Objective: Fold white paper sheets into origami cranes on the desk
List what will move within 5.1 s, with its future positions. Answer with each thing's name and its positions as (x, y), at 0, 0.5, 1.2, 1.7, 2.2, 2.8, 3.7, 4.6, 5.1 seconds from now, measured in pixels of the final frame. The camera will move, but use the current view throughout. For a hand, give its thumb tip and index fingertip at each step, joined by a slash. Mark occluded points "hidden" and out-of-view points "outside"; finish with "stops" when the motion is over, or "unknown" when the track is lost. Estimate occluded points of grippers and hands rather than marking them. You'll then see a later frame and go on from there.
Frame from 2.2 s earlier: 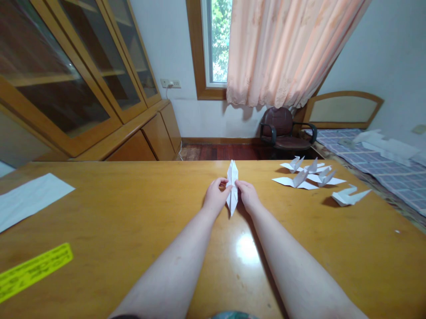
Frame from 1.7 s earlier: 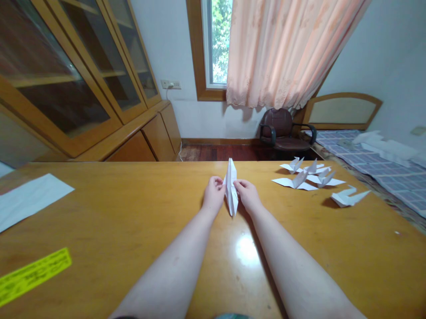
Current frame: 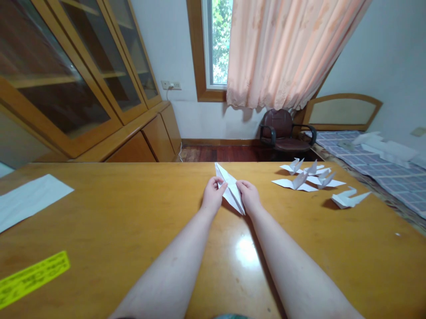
white origami paper: (230, 188) (229, 189) (228, 176) (225, 180) (229, 185) stops
left hand: (227, 184)/(222, 182) (227, 182)/(223, 178) (228, 182)/(233, 182) (227, 182)/(228, 180) (226, 183)/(223, 176) (225, 183)/(223, 181) (232, 189)/(226, 177) (228, 186)/(223, 178) (227, 184)/(222, 178)

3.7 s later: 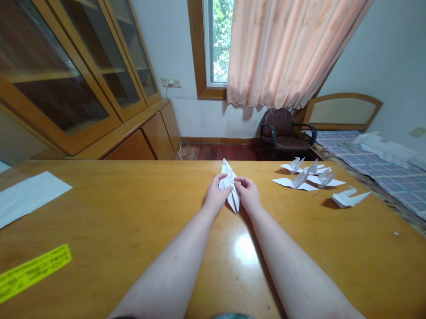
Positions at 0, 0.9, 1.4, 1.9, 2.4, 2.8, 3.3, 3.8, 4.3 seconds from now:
left hand: (233, 188)/(226, 175) (229, 184)/(224, 176) (228, 183)/(223, 176) (222, 182)/(222, 179) (223, 181)/(223, 179) (229, 184)/(223, 180) (224, 184)/(223, 183) (218, 182)/(218, 182) (223, 185)/(223, 176)

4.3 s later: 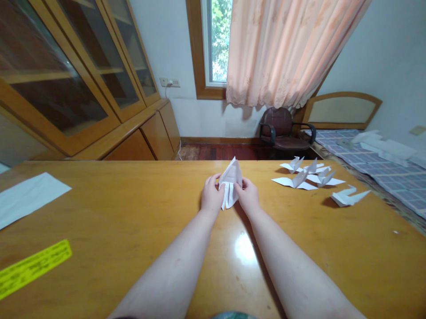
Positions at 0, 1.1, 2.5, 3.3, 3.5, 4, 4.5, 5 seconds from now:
left hand: (223, 185)/(222, 176) (220, 183)/(216, 173) (231, 187)/(228, 176) (218, 179)/(217, 179) (215, 179)/(211, 177) (210, 176)/(215, 177) (214, 175)/(215, 174) (216, 174)/(219, 172)
right hand: (236, 184)/(235, 181) (231, 185)/(230, 179) (235, 181)/(232, 179) (239, 178)/(237, 185) (240, 178)/(237, 181) (236, 181)/(235, 182) (242, 177)/(238, 181) (239, 178)/(233, 177)

